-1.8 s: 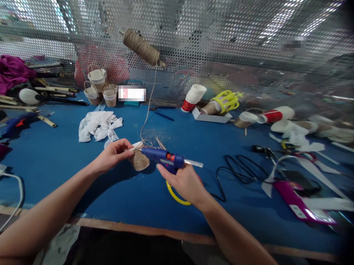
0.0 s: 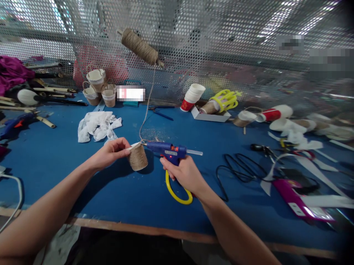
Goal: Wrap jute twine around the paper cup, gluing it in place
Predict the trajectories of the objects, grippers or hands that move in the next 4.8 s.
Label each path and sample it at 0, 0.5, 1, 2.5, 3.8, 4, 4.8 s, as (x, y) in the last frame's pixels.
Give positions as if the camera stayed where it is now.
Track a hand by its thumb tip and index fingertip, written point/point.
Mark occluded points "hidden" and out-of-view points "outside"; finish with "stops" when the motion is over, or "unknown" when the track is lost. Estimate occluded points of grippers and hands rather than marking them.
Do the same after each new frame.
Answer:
twine-wrapped paper cup: (138, 157) (136, 154) (138, 157) (133, 172) (139, 177) (139, 177) (137, 179)
blue hot glue gun: (170, 152) (189, 138) (188, 137) (189, 144) stops
jute twine strand: (147, 108) (147, 108) (147, 108) (151, 118) stops
left hand: (131, 151)/(128, 151) (130, 148)/(126, 149) (131, 152)/(127, 152) (130, 158)/(130, 158) (136, 169)/(138, 163) (137, 171)/(136, 169) (136, 172)/(134, 169)
right hand: (161, 159)/(168, 170) (181, 142)/(180, 144) (185, 139)/(187, 141) (153, 161)/(153, 165) (151, 166)/(150, 168) (151, 167)/(148, 168) (150, 169)/(148, 170)

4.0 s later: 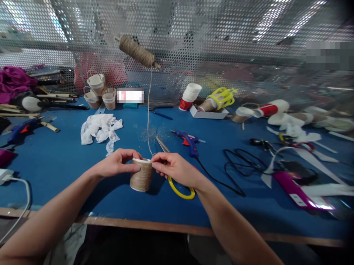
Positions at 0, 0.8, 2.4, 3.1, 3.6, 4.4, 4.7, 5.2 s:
twine-wrapped paper cup: (142, 174) (140, 177) (142, 154) (140, 157) (141, 160) (142, 157) stops
blue hot glue gun: (189, 140) (189, 140) hidden (171, 156) (167, 158) (170, 159) stops
jute twine strand: (148, 117) (149, 119) (144, 109) stops
left hand: (140, 168)/(138, 167) (139, 169)/(137, 167) (139, 149)/(136, 150) (135, 149)/(132, 151) (136, 152)/(133, 153) stops

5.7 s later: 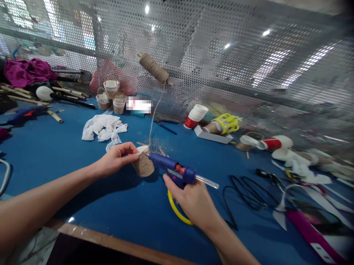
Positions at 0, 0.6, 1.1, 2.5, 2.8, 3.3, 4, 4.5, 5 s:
blue hot glue gun: (175, 170) (175, 172) (179, 167) (179, 165) (176, 168) (179, 164) (177, 167) (178, 166) (202, 154)
right hand: (170, 175)/(164, 177) (167, 175)/(166, 182) (168, 173)/(171, 185) (167, 171)/(173, 184) (166, 175)/(168, 183) (168, 170)/(173, 182) (166, 173)/(171, 183) (167, 173)/(170, 184) (191, 155)/(194, 159)

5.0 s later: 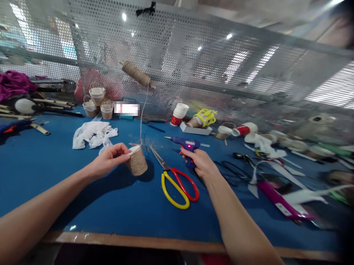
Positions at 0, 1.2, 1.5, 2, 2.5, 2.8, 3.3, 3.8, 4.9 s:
twine-wrapped paper cup: (137, 160) (136, 191) (134, 184) (131, 182) (129, 176) (129, 179) (129, 183) (136, 177) (137, 175)
blue hot glue gun: (188, 146) (181, 153) stops
jute twine strand: (142, 116) (149, 125) (153, 123) (153, 124) (149, 124) (151, 125) (148, 126) stops
left hand: (131, 156)/(126, 157) (129, 172)/(126, 173) (129, 168)/(125, 168) (128, 165)/(125, 165) (127, 161)/(123, 162) (127, 163)/(124, 163) (123, 165)/(124, 164) (128, 159)/(130, 159) (138, 168)/(135, 170)
right hand: (179, 148)/(181, 152) (154, 151)/(146, 163) (155, 152)/(148, 159) (148, 160)/(145, 166) (148, 162)/(152, 169) (147, 163)/(152, 170) (143, 166)/(140, 167) (148, 163)/(149, 169) (144, 165)/(143, 167)

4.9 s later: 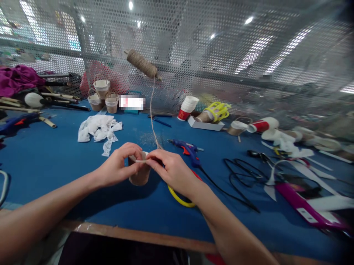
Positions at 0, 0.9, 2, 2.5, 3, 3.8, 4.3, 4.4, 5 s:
twine-wrapped paper cup: (140, 170) (144, 167) (142, 165) (144, 156) stops
blue hot glue gun: (189, 149) (189, 149) (186, 148) (198, 139) (173, 161) (172, 163) (175, 162) (173, 164) (175, 161)
jute twine strand: (152, 118) (150, 114) (144, 113) stops
left hand: (142, 163)/(139, 164) (143, 157)/(136, 161) (140, 156)/(134, 160) stops
right hand: (148, 160)/(147, 162) (149, 154)/(141, 149) (187, 151)/(189, 148) (182, 145)/(181, 143) (164, 165)/(162, 167) (164, 167)/(162, 170) (168, 173)/(163, 169) stops

